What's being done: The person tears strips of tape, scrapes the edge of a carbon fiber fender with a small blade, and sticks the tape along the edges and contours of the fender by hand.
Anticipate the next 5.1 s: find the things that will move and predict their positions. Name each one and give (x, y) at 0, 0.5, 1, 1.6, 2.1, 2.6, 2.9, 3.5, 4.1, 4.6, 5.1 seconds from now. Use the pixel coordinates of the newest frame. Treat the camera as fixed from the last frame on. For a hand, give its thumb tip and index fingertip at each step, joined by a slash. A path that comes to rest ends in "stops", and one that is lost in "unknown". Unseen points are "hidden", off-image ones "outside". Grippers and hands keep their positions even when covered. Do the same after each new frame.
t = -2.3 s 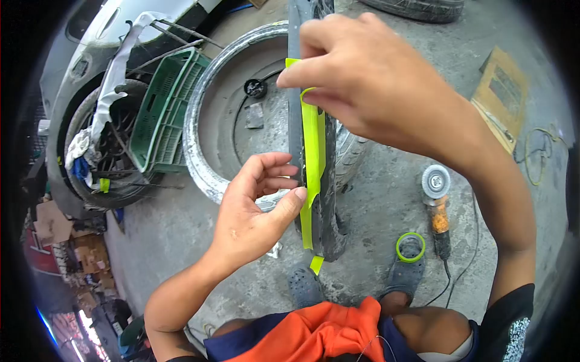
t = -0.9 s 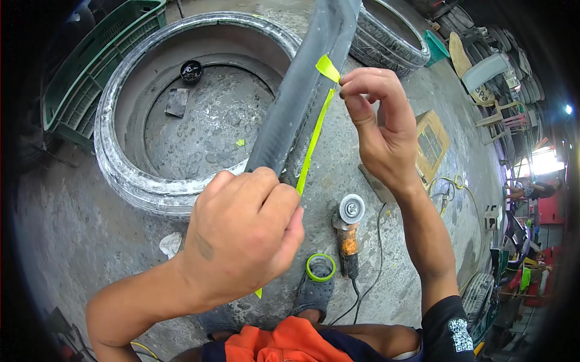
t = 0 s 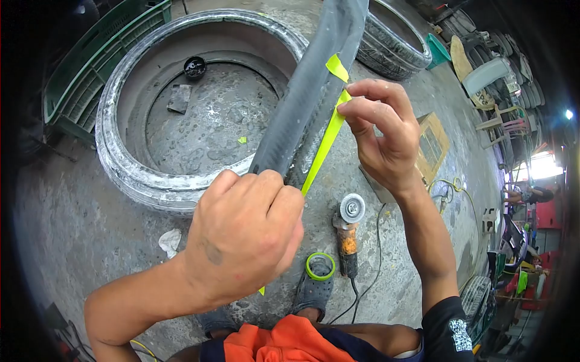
long neon green tape strip: (327, 140) (323, 146) (316, 146) (306, 148) (336, 149) stops
left hand: (287, 214)/(286, 216) (286, 217)/(286, 214) (279, 216)/(267, 156) (285, 218)/(276, 144) (251, 235)/(258, 175) (140, 209)/(140, 199) (163, 217)/(167, 225) (196, 229)/(195, 232) (250, 286)/(245, 237) (251, 278)/(242, 227) (180, 244)/(175, 235)
right hand: (344, 114)/(340, 107) (344, 110)/(346, 92) (326, 164)/(340, 125) (306, 199)/(312, 161) (324, 246)/(305, 229) (315, 308)/(318, 305) (315, 303)/(325, 301) (311, 291)/(322, 288) (322, 270)/(326, 267) (326, 275)/(330, 273) (321, 273)/(326, 272)

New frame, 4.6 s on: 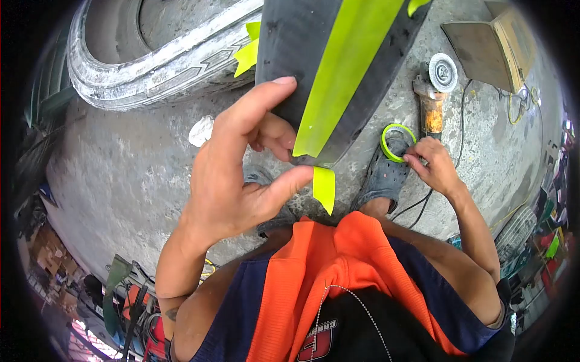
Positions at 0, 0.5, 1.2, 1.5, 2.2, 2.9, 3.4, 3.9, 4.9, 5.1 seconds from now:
roll of neon green tape: (399, 143) (394, 155) hidden hidden (341, 185) hidden hidden (411, 142) (354, 170) (354, 170)
short neon green tape strip: hidden hidden hidden hidden hidden (342, 181) (349, 189) (330, 224) (241, 230) (235, 220)
left hand: (311, 177)/(282, 83) (179, 145)/(168, 134) (265, 129)/(248, 106) (226, 118)/(226, 115) (333, 206)/(329, 178) (331, 184)/(329, 185) (337, 192)/(331, 191) (314, 234)/(313, 227) (220, 251)/(219, 229) (220, 239)/(211, 217)
right hand: (409, 159)/(412, 156) (403, 155)/(408, 154) (394, 169)/(394, 154) (393, 159)/(392, 150) (351, 203)/(341, 176) (357, 184)/(354, 180) (359, 188)/(355, 187) (398, 163)/(393, 139) (281, 297)/(287, 249) (264, 270)/(246, 225)

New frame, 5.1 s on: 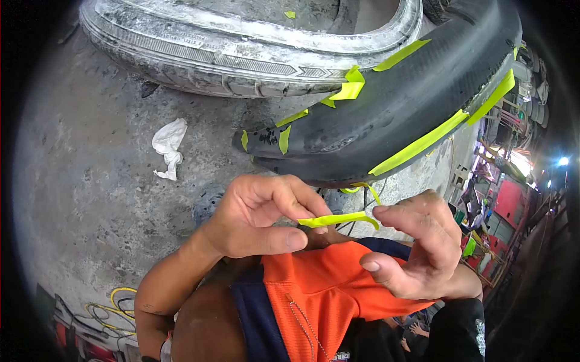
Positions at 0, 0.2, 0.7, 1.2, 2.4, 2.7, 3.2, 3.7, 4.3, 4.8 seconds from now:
short neon green tape strip: (338, 219) (333, 217) (270, 229) (258, 183) (222, 171) (227, 168) (231, 166) (234, 170) (230, 161) (236, 160)
left hand: (298, 247)/(299, 223) (307, 241)/(301, 223) (260, 237)/(254, 232) (252, 182)/(252, 177) (235, 178)/(229, 168) (240, 170)/(235, 160) (244, 164)/(239, 154) (240, 166)/(239, 156) (233, 154)/(232, 151) (238, 155)/(237, 151)
right hand: (361, 256)/(380, 213) (360, 235)/(369, 214) (298, 248)/(299, 239) (272, 205)/(273, 198) (257, 192)/(260, 175) (257, 189)/(264, 172) (256, 188)/(265, 169) (260, 199)/(268, 175) (265, 215)/(273, 174) (258, 205)/(270, 159)

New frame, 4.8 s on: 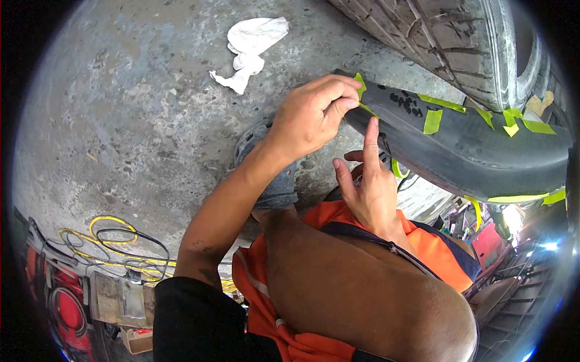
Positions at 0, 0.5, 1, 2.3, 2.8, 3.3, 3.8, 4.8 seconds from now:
left hand: (354, 101)/(354, 95) (353, 100)/(353, 95) (353, 96)/(353, 93) (339, 106)/(341, 97) (353, 125)/(361, 89) (349, 127)/(366, 98) (328, 92)/(327, 89) (451, 285)/(480, 246)
right hand: (339, 165)/(379, 121) (337, 164)/(378, 120) (336, 160)/(377, 119) (335, 162)/(374, 120) (338, 159)/(374, 119) (346, 160)/(365, 117) (407, 207)/(404, 201) (393, 176)/(390, 157)

